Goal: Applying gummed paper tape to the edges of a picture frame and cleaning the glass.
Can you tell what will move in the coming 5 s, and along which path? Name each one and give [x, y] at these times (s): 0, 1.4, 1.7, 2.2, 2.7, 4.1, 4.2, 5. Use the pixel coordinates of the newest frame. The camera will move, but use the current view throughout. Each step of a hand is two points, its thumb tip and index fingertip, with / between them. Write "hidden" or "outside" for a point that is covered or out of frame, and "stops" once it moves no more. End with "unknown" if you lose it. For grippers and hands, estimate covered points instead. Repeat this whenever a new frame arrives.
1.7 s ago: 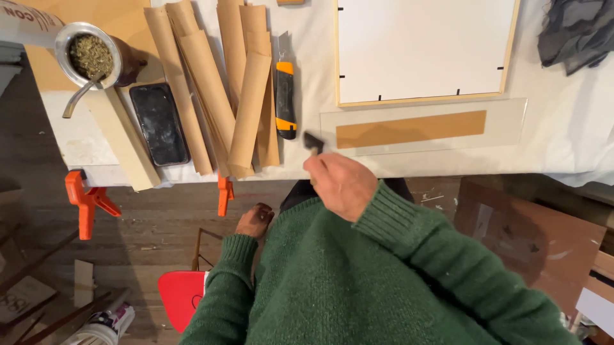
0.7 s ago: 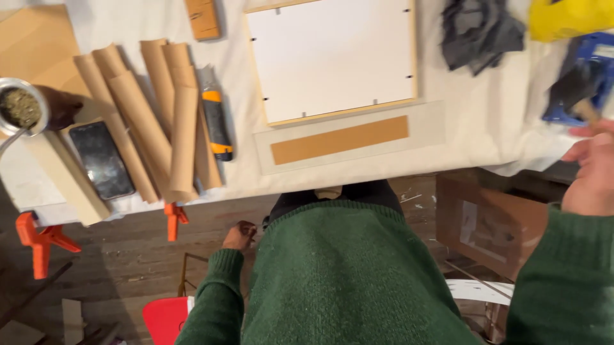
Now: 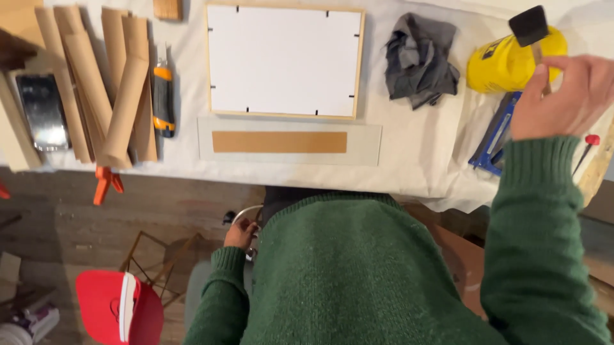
black foam brush with wooden handle: [535, 46] [501, 55] [501, 55] [501, 55] [501, 55] [501, 55] [501, 55] hidden
brown gummed paper tape strip: [279, 142] [279, 142] [283, 151] [272, 148] [216, 166] [321, 128] [315, 104] [292, 109]
left hand: [255, 225]/[254, 226] [220, 219]/[219, 219] [217, 217]/[219, 218] [233, 225]/[230, 224] [237, 179]/[209, 162] [251, 139]/[250, 131] [239, 133]/[237, 125] [219, 115]/[217, 118]
right hand: [531, 84]/[532, 81] [356, 152]/[358, 148] [356, 151]/[357, 146] [339, 155]/[336, 151] [254, 168]/[248, 166] [391, 132]/[392, 127] [392, 110]/[403, 101] [357, 108]/[364, 104]

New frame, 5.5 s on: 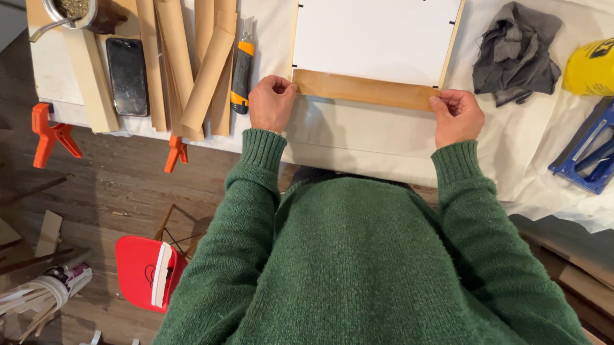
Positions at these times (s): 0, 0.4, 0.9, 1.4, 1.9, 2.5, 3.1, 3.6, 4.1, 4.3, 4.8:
brown gummed paper tape strip: [365, 90] [364, 89] [363, 90] [361, 90] [360, 91] [359, 90] [364, 87] [365, 85] [370, 86] [372, 86] [381, 88]
left hand: [292, 86]/[287, 89] [291, 86]/[282, 87] [335, 137]/[320, 99] [337, 140]/[317, 95] [336, 141]/[317, 96] [336, 137]/[315, 93] [404, 162]/[401, 114] [355, 141]/[343, 95] [376, 150]/[372, 106] [400, 155]/[404, 110] [416, 158]/[417, 114]
right hand: [433, 98]/[442, 95] [433, 98]/[442, 96] [432, 99]/[442, 96] [435, 99]/[444, 96] [435, 100]/[444, 96] [435, 98]/[444, 96] [436, 99]/[445, 98] [431, 98]/[440, 96] [431, 99]/[440, 96] [431, 100]/[440, 97] [465, 94]/[469, 94]

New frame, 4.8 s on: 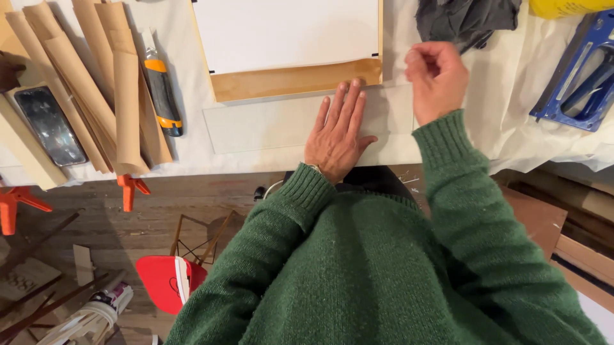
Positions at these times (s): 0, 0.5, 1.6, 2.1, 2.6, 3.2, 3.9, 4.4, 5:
gray cloth rag: [467, 21] outside [332, 146] [227, 170] [246, 158] [337, 162] [396, 170] [373, 192] [315, 218]
left hand: [374, 140]/[360, 91] [421, 156]/[410, 147] [275, 164]/[280, 129] [189, 197]/[192, 144] [214, 163]/[214, 131] [298, 163]/[305, 132] [353, 171]/[361, 183] [350, 189]/[346, 170] [272, 148]/[270, 144]
right hand: [411, 53]/[416, 50] [445, 8]/outside [426, 143]/[366, 95] [261, 179]/[265, 151] [273, 186]/[292, 144] [377, 151]/[358, 132] [441, 177]/[426, 178] [411, 185]/[404, 174] [317, 239]/[302, 209]

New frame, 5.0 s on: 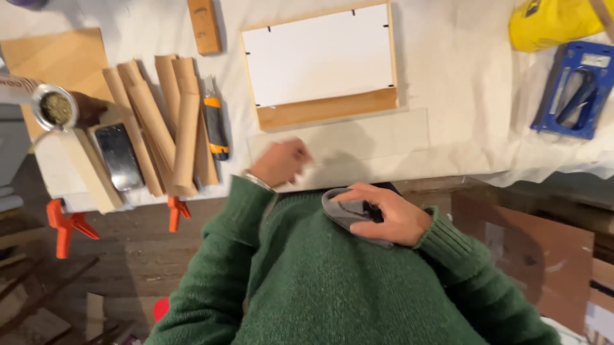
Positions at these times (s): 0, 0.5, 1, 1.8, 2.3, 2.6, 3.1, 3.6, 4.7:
wooden picture frame with white backing: [320, 65] [320, 65] [320, 65] [320, 65] [320, 65] [320, 65] [320, 65] [320, 65] [325, 52]
gray cloth rag: [349, 211] [368, 102] [357, 92] [381, 97] [443, 83] [476, 60] stops
left hand: [306, 159]/[304, 156] [230, 64]/[233, 78] [227, 64]/[229, 78] [225, 64]/[228, 78] [229, 63]/[232, 76] [226, 58]/[232, 72] [226, 64]/[229, 75] [234, 67]/[237, 78] outside
right hand: [354, 225]/[339, 202] [340, 99]/[347, 85] [323, 90]/[328, 84] [359, 93]/[361, 81] [415, 69]/[449, 45] [384, 81]/[400, 71] [248, 116]/[248, 115] [338, 105]/[341, 103] [314, 105]/[307, 120]

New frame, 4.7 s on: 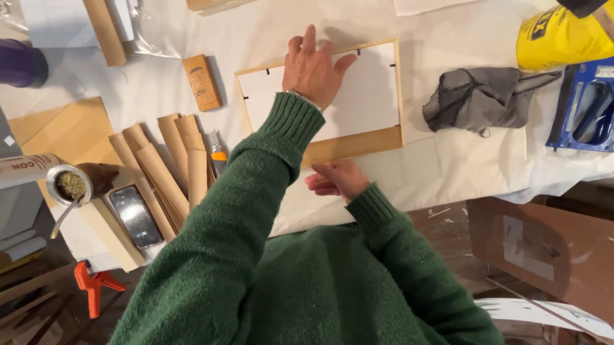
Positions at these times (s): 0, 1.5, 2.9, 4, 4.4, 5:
brown gummed paper tape strip: hidden hidden hidden hidden [129, 234] [304, 234]
left hand: [350, 60]/[327, 54] [220, 225]/[218, 215] [144, 330]/[142, 322] [145, 281]/[134, 272] [146, 264]/[138, 268] [229, 254]/[230, 253]
right hand: [318, 165]/[312, 175] [349, 109]/[347, 111] [153, 268]/[151, 266] [151, 256]/[149, 254] [146, 266]/[123, 259] [347, 240]/[353, 234]

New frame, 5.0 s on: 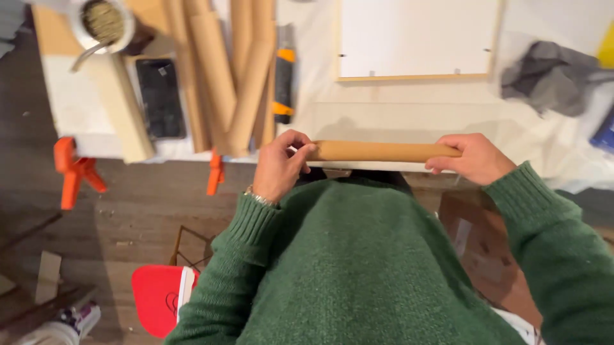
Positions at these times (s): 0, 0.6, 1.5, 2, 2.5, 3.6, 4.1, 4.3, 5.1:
black foam brush with wooden handle: hidden hidden outside outside hidden [539, 121] [473, 117] [505, 111] [543, 111]
brown gummed paper tape strip: [382, 151] [412, 128] [412, 119] [412, 119] [412, 119] [417, 121] [418, 119] [421, 118] [430, 116]
left hand: [312, 146]/[309, 148] [358, 121]/[350, 124] [357, 113]/[350, 117] [370, 112]/[364, 115] [364, 154]/[368, 148] [346, 154]/[353, 147] [348, 154]/[354, 146] [349, 154]/[356, 145] [317, 177]/[316, 171]
right hand: [429, 164]/[430, 163] [473, 125]/[488, 131] outside outside unknown

